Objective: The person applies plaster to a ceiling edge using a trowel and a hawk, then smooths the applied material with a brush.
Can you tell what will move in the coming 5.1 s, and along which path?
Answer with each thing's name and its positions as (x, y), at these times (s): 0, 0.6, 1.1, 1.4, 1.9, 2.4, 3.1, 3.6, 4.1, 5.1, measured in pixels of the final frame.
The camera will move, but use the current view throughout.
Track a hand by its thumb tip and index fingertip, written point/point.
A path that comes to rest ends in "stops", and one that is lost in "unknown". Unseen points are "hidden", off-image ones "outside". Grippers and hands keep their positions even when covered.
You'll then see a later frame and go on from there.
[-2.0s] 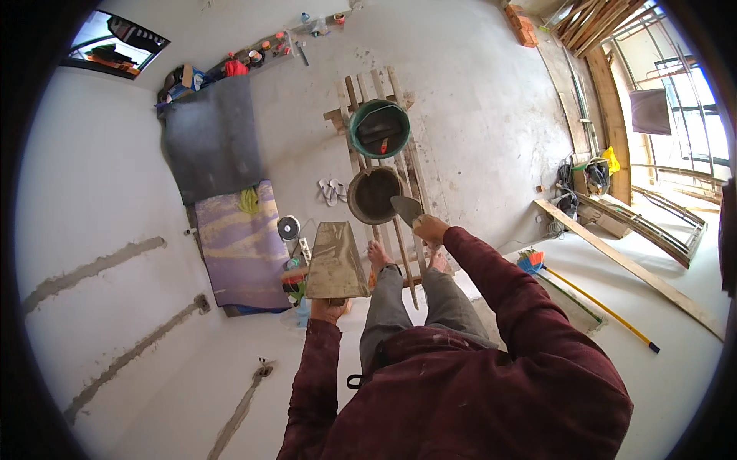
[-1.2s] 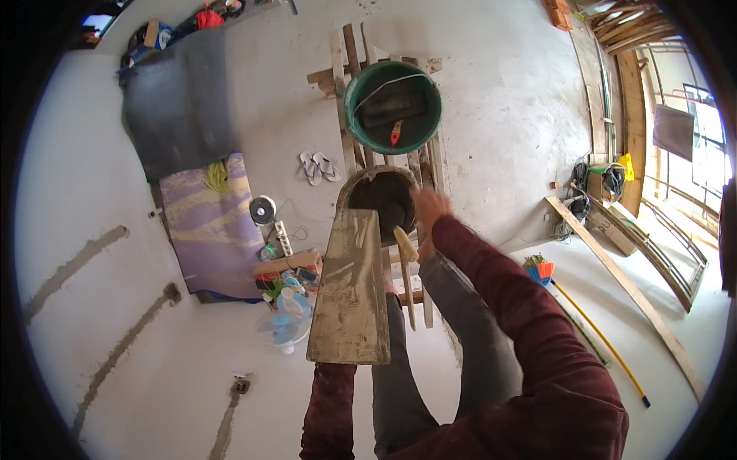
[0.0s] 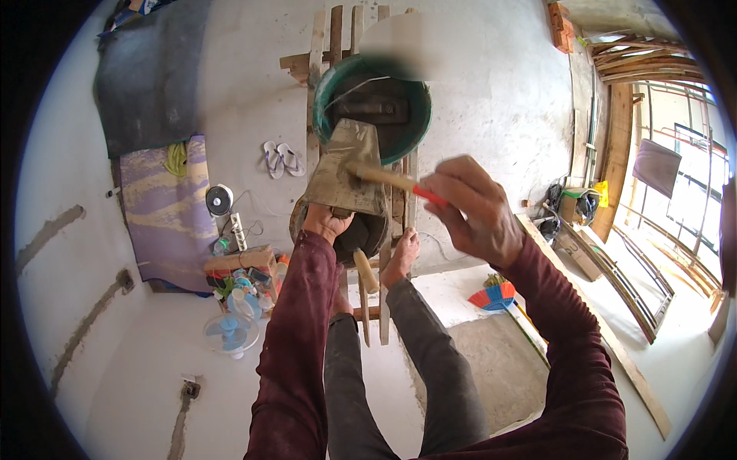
rectangular plastering hawk: (347, 170) (345, 187) (362, 209) (370, 205) (319, 143) (380, 202) (279, 236) (262, 287) (286, 342) (277, 315)
pointed trowel with wooden handle: (359, 255) (359, 255) (359, 255) (359, 255) (359, 255) (359, 255) (359, 255) (359, 255) (369, 277) (367, 265)
paintbrush with red-tipped handle: (389, 178) (405, 142) (398, 135) (431, 130) (454, 120) (518, 207) (375, 139) hidden hidden (386, 169)
left hand: (325, 171)/(338, 165) (319, 191)/(330, 187) (354, 227)/(355, 204) (356, 217)/(362, 194) (351, 164)/(345, 142) (349, 173)/(354, 165) (317, 244)/(305, 224) (292, 278)/(275, 259) (297, 333)/(281, 312) (288, 329)/(276, 310)
right hand: (437, 198)/(435, 182) (436, 153)/(437, 139) (408, 131)/(410, 124) (459, 130)/(461, 121) (469, 128)/(475, 118) (560, 239)/(563, 221) (384, 145)/(380, 141) (363, 258)/(379, 244) (381, 286)/(389, 278) (385, 295)/(388, 281)

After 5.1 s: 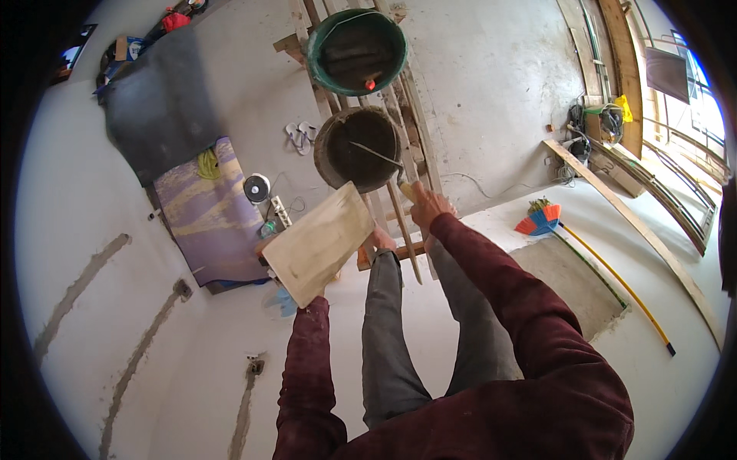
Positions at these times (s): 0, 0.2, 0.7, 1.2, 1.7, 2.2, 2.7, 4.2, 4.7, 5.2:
rectangular plastering hawk: (320, 243) (322, 240) (253, 229) hidden hidden hidden hidden hidden hidden hidden
pointed trowel with wooden handle: (386, 162) (413, 168) hidden hidden hidden hidden hidden hidden hidden hidden
left hand: (332, 254)/(319, 238) (339, 258)/(326, 240) (291, 263)/(284, 238) unknown
right hand: (418, 206)/(418, 191) (435, 207)/(436, 194) (572, 277)/(598, 247) unknown

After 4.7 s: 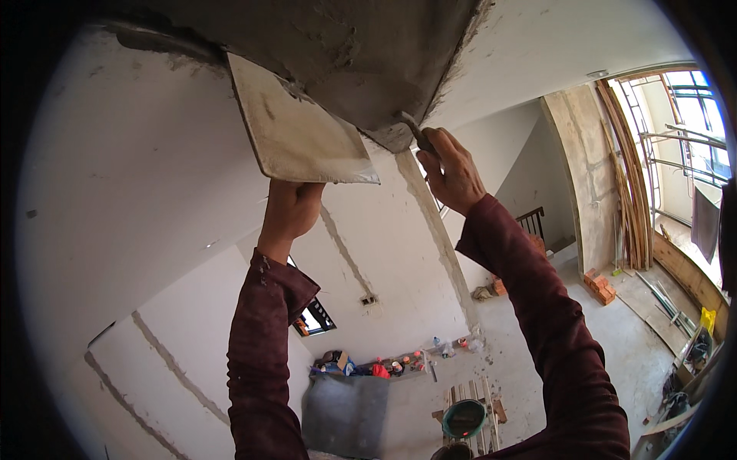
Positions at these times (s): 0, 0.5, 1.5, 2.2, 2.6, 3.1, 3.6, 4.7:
rectangular plastering hawk: (297, 129) (300, 131) (286, 125) (300, 122) (324, 113) (304, 128) (295, 131) (262, 136)
pointed trowel with wooden handle: (368, 101) (362, 91) (380, 103) (427, 100) (429, 36) (400, 97) (402, 123) (373, 103)
left hand: (324, 171)/(331, 162) (324, 171)/(329, 159) (324, 169)/(327, 163) (330, 168)/(331, 149) (340, 156)/(325, 118) (328, 170)/(333, 160) (324, 172)/(327, 168) (306, 178)/(311, 163)
right hand: (422, 155)/(425, 139) (421, 154)/(424, 138) (422, 151)/(427, 138) (493, 135)/(495, 118) (540, 93)/(540, 61) (472, 167)/(474, 143) (457, 172)/(459, 155) (423, 157)/(427, 135)

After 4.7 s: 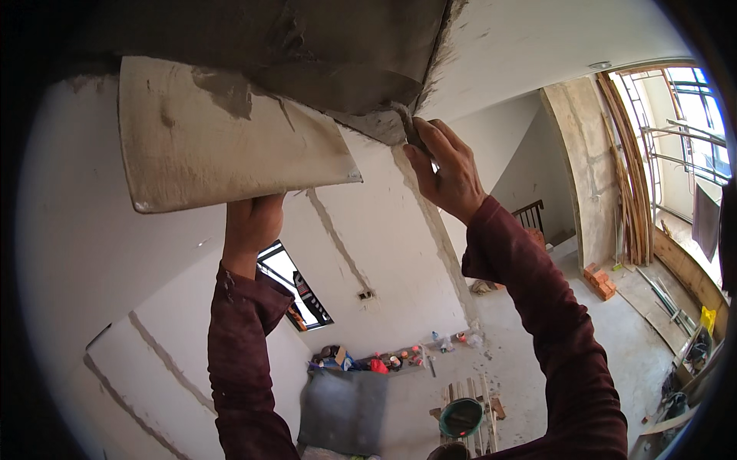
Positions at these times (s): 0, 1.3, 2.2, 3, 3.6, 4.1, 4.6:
rectangular plastering hawk: (230, 136) (241, 121) (251, 125) (258, 133) (283, 128) (291, 132) (343, 205)
pointed trowel with wooden handle: (351, 92) (395, 77) (355, 76) (405, 123) (392, 67) (637, 186) (599, 315)
left hand: (279, 179)/(284, 162) (291, 163)/(289, 142) (291, 169)/(295, 158) (305, 166)/(306, 156) (315, 159)/(316, 150) (318, 160)/(321, 157) (351, 230)/(347, 208)
right hand: (410, 152)/(414, 127) (499, 121)/(503, 106) (444, 151)/(449, 130) (460, 162)/(462, 146) (512, 124)/(511, 95) (661, 300)/(678, 266) (601, 377)/(605, 368)

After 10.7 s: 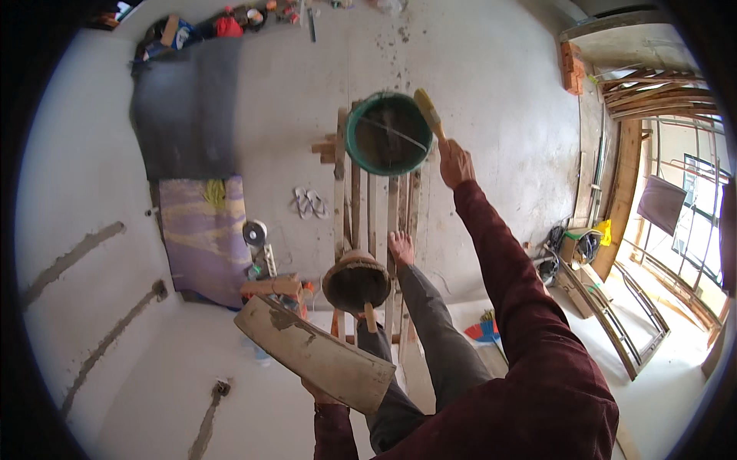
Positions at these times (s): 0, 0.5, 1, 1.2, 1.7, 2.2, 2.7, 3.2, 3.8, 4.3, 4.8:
rectangular plastering hawk: (316, 354) (264, 351) (120, 417) hidden hidden hidden hidden hidden hidden hidden hidden
paintbrush with red-tipped handle: (430, 116) (489, 102) (604, 153) (655, 120) (677, 81) (654, 100) (675, 101) hidden hidden hidden hidden
left hand: (309, 365)/(315, 350) (268, 373)/(265, 351) (156, 418)/(107, 426) unknown
right hand: (440, 143)/(440, 143) (489, 148)/(491, 150) (572, 214)/(567, 211) (634, 188)/(612, 187) (666, 152)/(645, 153) (644, 158)/(625, 163) (666, 164)/(644, 166) unknown

